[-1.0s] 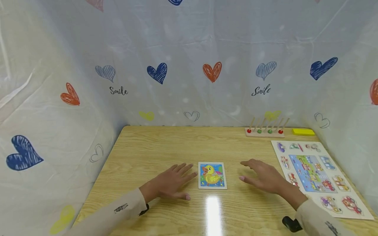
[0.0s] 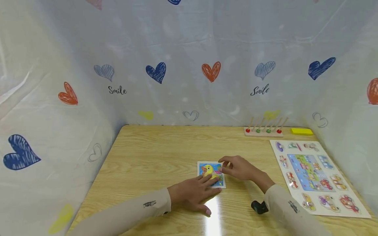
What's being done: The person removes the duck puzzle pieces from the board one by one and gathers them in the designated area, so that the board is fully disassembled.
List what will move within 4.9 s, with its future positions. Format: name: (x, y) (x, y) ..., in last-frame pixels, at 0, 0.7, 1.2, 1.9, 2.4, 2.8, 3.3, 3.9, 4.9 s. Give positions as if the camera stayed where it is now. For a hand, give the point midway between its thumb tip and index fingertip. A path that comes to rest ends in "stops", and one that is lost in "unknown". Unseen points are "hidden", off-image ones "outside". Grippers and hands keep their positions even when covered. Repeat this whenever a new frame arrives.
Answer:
right hand: (218, 167) (212, 166) (206, 164) (203, 166) stops

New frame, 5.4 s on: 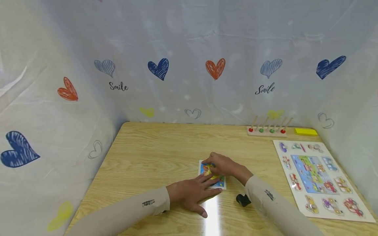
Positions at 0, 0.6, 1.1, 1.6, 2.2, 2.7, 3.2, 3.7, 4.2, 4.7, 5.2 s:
blue puzzle piece with orange patch: (204, 165) (204, 165) (204, 165) (204, 165) (205, 165) (206, 164) (207, 164) (213, 159) (222, 157) (229, 157) (232, 158)
right hand: (205, 166) (205, 166) (203, 166) (203, 167) (201, 165) (200, 165) (203, 167) (209, 159) (220, 156) (229, 156) (231, 157)

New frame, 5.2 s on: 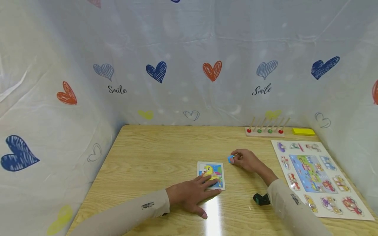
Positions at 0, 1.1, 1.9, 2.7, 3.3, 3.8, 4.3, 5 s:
right hand: (230, 158) (229, 159) (229, 157) (215, 165) (209, 169) (205, 170) stops

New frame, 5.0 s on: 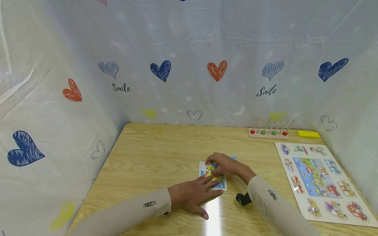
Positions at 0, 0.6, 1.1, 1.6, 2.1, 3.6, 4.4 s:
puzzle piece with yellow duck head: (211, 167) (211, 167) (212, 167) (213, 164) (217, 163) (243, 161) (246, 158)
right hand: (207, 169) (207, 167) (207, 167) (210, 164) (214, 163) (240, 160) (243, 158)

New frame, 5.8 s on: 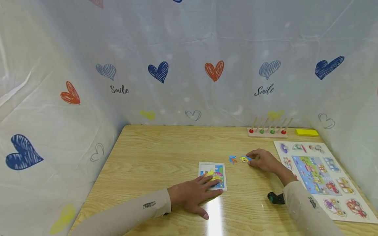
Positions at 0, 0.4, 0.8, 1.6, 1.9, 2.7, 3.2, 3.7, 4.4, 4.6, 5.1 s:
right hand: (246, 160) (245, 157) (233, 161) (216, 171) (216, 173) (215, 174) (216, 173) (216, 173) (215, 170) (214, 170) (217, 167)

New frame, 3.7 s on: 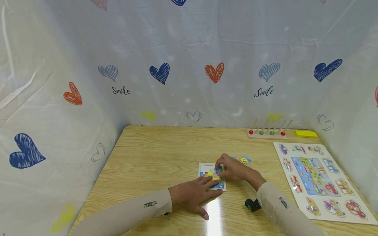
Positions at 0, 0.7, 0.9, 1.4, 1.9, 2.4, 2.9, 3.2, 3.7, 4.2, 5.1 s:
blue puzzle piece with green patch: (220, 168) (219, 168) (218, 168) (220, 166) (221, 165) (228, 163) (234, 164) (238, 164) (250, 163) (256, 162) (258, 160)
right hand: (216, 174) (215, 170) (214, 170) (217, 167) (218, 165) (225, 163) (233, 164) (238, 164) (248, 162) (255, 161) (258, 160)

